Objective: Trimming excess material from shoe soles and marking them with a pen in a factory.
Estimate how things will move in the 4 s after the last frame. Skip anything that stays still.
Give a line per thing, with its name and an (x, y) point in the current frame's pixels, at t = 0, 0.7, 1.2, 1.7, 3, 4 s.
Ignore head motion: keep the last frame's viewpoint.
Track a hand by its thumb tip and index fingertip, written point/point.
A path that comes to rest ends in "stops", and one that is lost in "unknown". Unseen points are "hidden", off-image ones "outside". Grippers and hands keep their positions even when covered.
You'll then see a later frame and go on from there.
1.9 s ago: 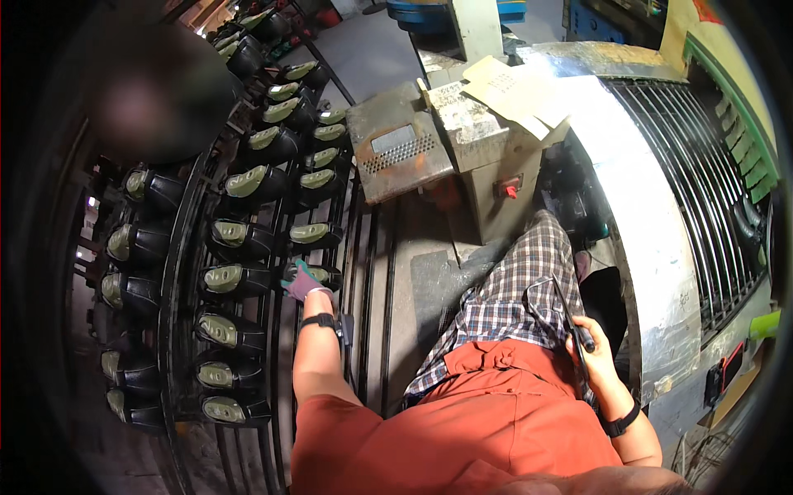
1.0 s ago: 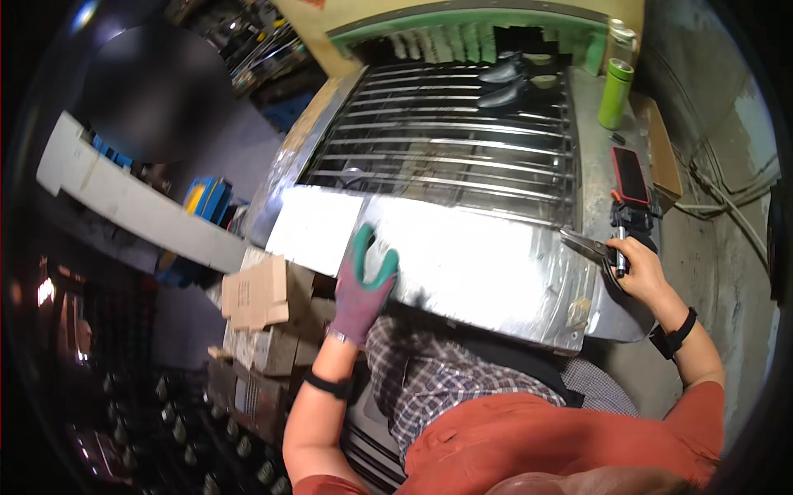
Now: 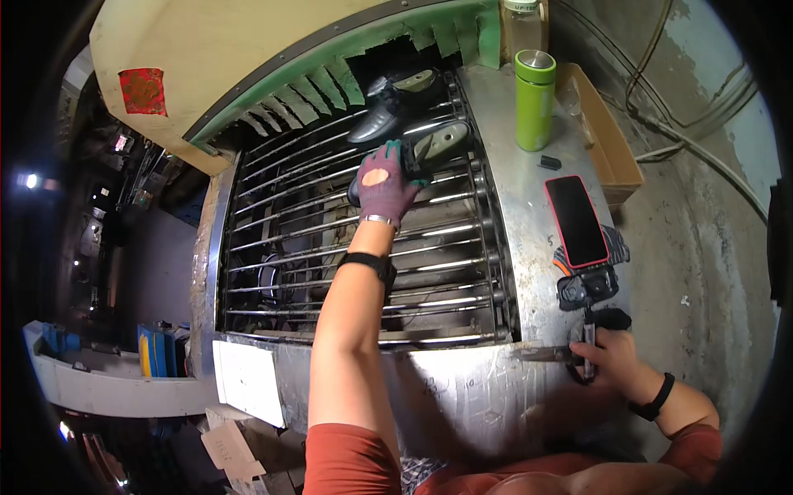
metal scissors: (558, 355) (504, 428) outside outside outside (435, 461)
silver marker pen: (589, 346) (534, 423) outside (446, 490) outside (434, 454)
black shoe on green last: (411, 161) (345, 489) outside outside outside outside
left hand: (421, 182)/(397, 144) (314, 486)/(343, 461) outside/(388, 486) outside/(388, 492) outside/(402, 485) outside/(370, 494)
right hand: (581, 367)/(573, 350) (529, 435)/(510, 421) outside (464, 494)/outside outside (411, 467)/(408, 439)

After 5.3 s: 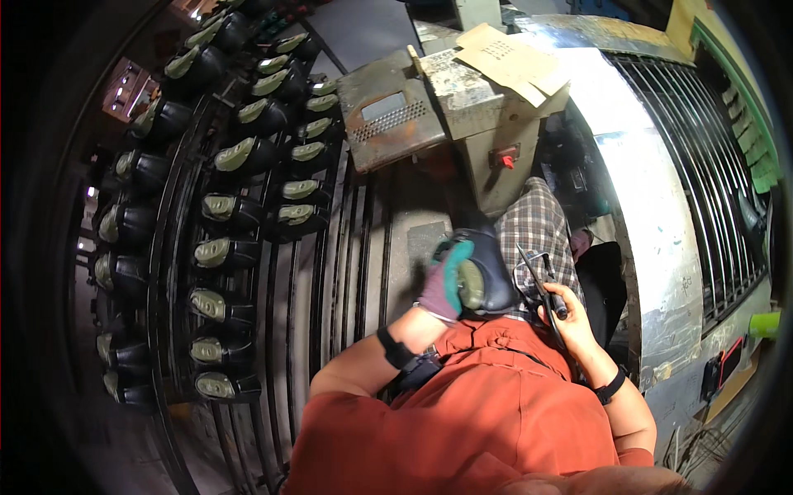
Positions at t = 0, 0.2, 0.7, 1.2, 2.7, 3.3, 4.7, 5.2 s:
metal scissors: (540, 291) (536, 299) (566, 320) (688, 356) (683, 366) (580, 316) (559, 321) (553, 331)
silver marker pen: (556, 301) (555, 307) (585, 330) (690, 378) (685, 391) (595, 345) (585, 335) (588, 344)
black shoe on green last: (481, 270) (373, 259) (304, 256) hidden hidden (306, 268) stops
black shoe on green last: (751, 213) (751, 213) (751, 213) (751, 213) (687, 225) (547, 276) (548, 282) (543, 281)
left hand: (467, 246)/(470, 261) (351, 243)/(346, 242) (281, 261)/(278, 271) (613, 179)/(618, 134) (671, 192)/(675, 214) (535, 279)/(545, 286) (548, 282)/(559, 291) (547, 284)/(558, 293)
right hand: (537, 311)/(543, 289) (537, 318)/(541, 293) (567, 346)/(576, 318) (678, 380)/(694, 366) (672, 391)/(690, 378) (577, 355)/(575, 320) (574, 351)/(576, 323) (579, 363)/(576, 334)

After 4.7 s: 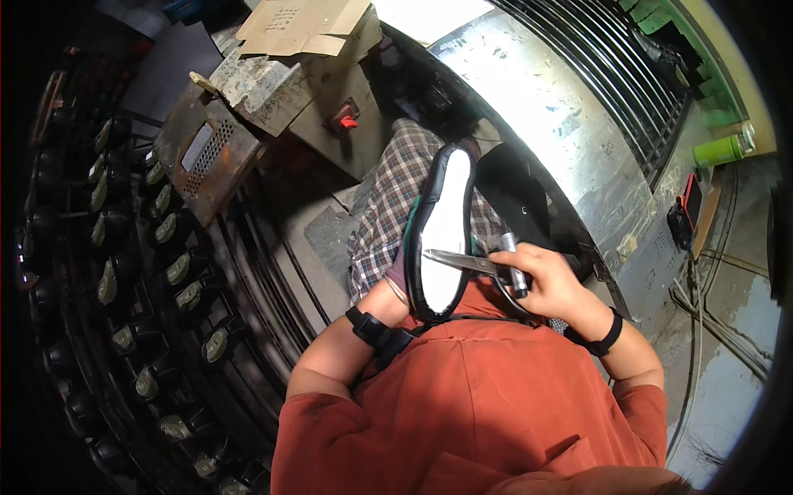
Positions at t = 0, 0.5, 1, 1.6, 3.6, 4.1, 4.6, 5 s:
metal scissors: (477, 264) (477, 275) (536, 231) (444, 233) (630, 244) (634, 274) (633, 239) (645, 230)
silver marker pen: (514, 264) (522, 269) (550, 230) (469, 240) (646, 264) (640, 275) (646, 260) (658, 252)
black shoe on green last: (441, 233) (435, 234) (437, 208) (409, 253) hidden hidden hidden hidden
black shoe on green last: (663, 57) (663, 57) (663, 57) (663, 57) (663, 57) (655, 63) (676, 100) (620, 112)
left hand: (445, 227)/(461, 231) (446, 230)/(462, 233) (417, 186)/(445, 181) (404, 248)/(410, 233) (622, 80)/(615, 34) (654, 82)/(646, 50) (635, 103)/(656, 78) (564, 110)/(547, 77)
right hand: (511, 284)/(496, 258) (524, 291)/(503, 268) (530, 234)/(528, 203) (448, 257)/(439, 229) (630, 272)/(644, 254) (621, 287)/(637, 265) (632, 266)/(645, 250) (639, 258)/(654, 240)

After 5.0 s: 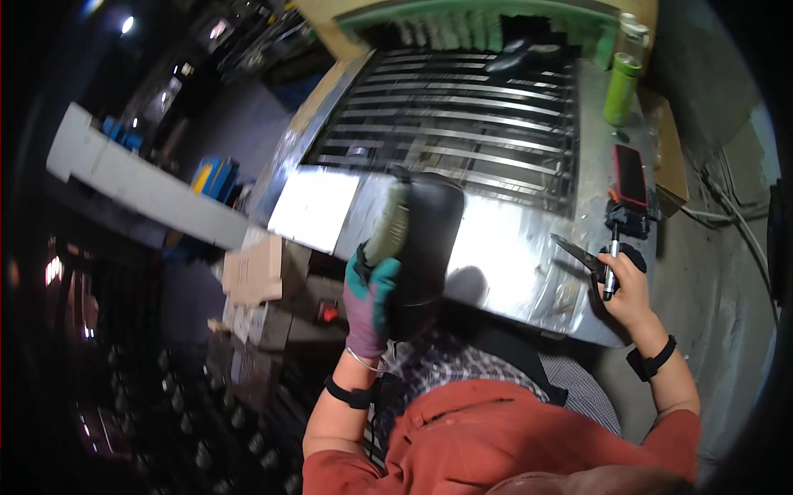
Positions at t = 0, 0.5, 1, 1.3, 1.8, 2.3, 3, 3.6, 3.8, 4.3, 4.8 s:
metal scissors: (585, 259) (423, 389) (431, 393) (439, 385) (439, 389) (445, 388) (439, 396) (468, 340) (445, 343) (390, 381) (388, 395)
silver marker pen: (612, 265) (453, 394) (457, 385) (470, 368) (468, 367) (469, 380) (467, 377) (482, 337) (462, 339) (412, 377) (408, 386)
black shoe on green last: (415, 254) (386, 372) (385, 380) (387, 382) (386, 388) (399, 382) (399, 386) (373, 377) (386, 394) (363, 409) outside
left hand: (394, 273)/(385, 244) (416, 378)/(420, 369) (398, 367)/(413, 367) (399, 367)/(410, 360) (402, 367)/(417, 347) (417, 380)/(432, 370) (419, 366)/(431, 353) (363, 356)/(381, 341) (391, 398)/(384, 350) (374, 402)/(380, 385) outside
right hand: (596, 286)/(600, 260) (447, 417)/(426, 389) (457, 407)/(438, 388) (487, 381)/(451, 374) (489, 380)/(453, 378) (467, 400)/(452, 383) (483, 391)/(451, 386) (463, 349)/(458, 322) (440, 350)/(436, 331) (406, 399)/(393, 381) (407, 406)/(389, 389)

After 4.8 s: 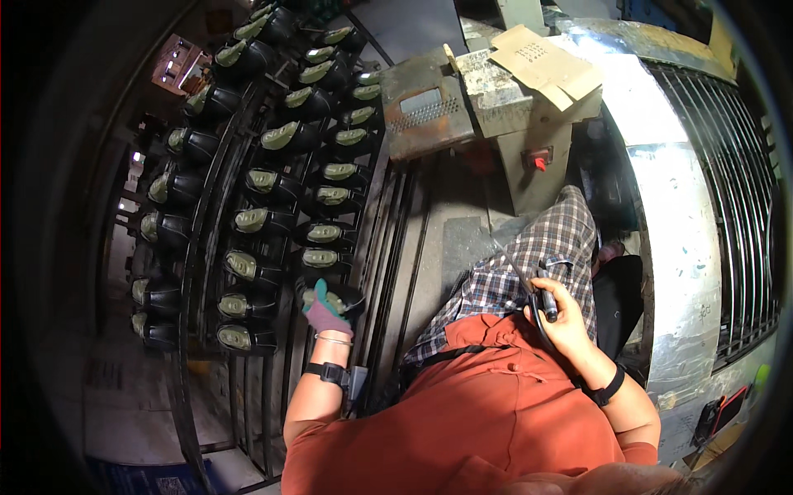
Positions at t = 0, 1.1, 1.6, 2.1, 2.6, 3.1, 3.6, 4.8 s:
metal scissors: (525, 285) (668, 408) (644, 430) (656, 414) (665, 375) (579, 329) (578, 341) (565, 350)
silver marker pen: (548, 301) (666, 433) (643, 439) (655, 439) (660, 408) (589, 365) (608, 365) (600, 367)
black shoe on green last: hidden hidden hidden (770, 287) (628, 258) (573, 285) (570, 283) (563, 298)
left hand: (320, 280)/(321, 290) (724, 240)/(740, 191) unknown
right hand: (524, 312)/(533, 283) (651, 431)/(671, 423) (622, 437)/(647, 428) (639, 436)/(660, 429) (643, 407)/(665, 387) (565, 366)/(576, 334) (593, 383)/(600, 353) (588, 387)/(585, 362)

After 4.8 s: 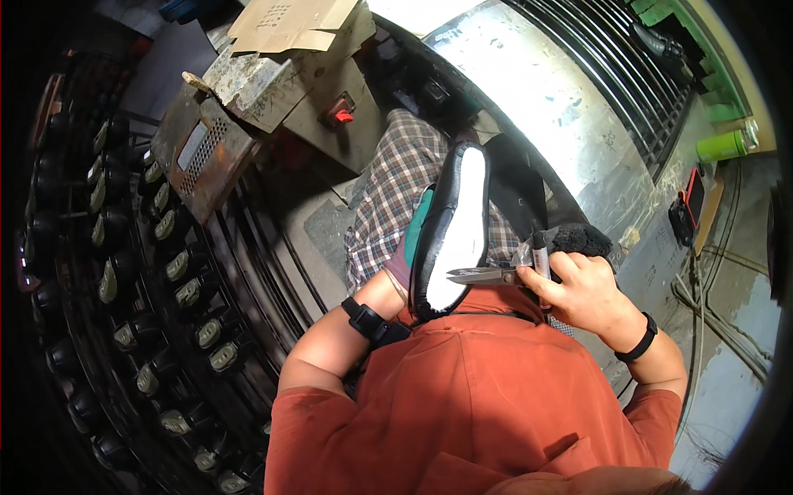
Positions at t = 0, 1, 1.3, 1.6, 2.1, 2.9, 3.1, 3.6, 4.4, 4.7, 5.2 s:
metal scissors: (493, 276) (510, 213) (454, 225) (419, 231) (428, 262) (580, 192) (635, 219) (619, 243) (642, 232) (602, 219) (544, 265)
silver marker pen: (541, 265) (534, 221) (477, 232) (446, 229) (438, 246) (602, 210) (649, 239) (636, 265) (656, 253) (616, 223) (569, 279)
black shoe on green last: (451, 233) (466, 243) (416, 240) (373, 259) (269, 385) hidden hidden hidden hidden hidden (250, 414)
black shoe on green last: (662, 52) (662, 52) (662, 52) (662, 52) (662, 52) (662, 52) (662, 52) (662, 52) (631, 80) (589, 117) (452, 210)
left hand: (463, 208)/(480, 200) (428, 245)/(454, 192) (418, 234)/(419, 216) (355, 249)/(374, 266) (241, 380)/(240, 376) (312, 207)/(275, 178) (483, 87)/(478, 34) (637, 73)/(634, 32) (621, 100)/(629, 51) (567, 151)/(573, 81) (428, 178)/(465, 183)
right hand: (544, 290)/(523, 273) (505, 221)/(498, 196) (453, 249)/(447, 218) (427, 258)/(411, 226) (424, 270)/(408, 244) (589, 231)/(594, 203) (636, 248)/(646, 230) (619, 277)/(633, 257) (640, 262)/(655, 242) (599, 242)/(613, 207) (542, 302)/(541, 257)

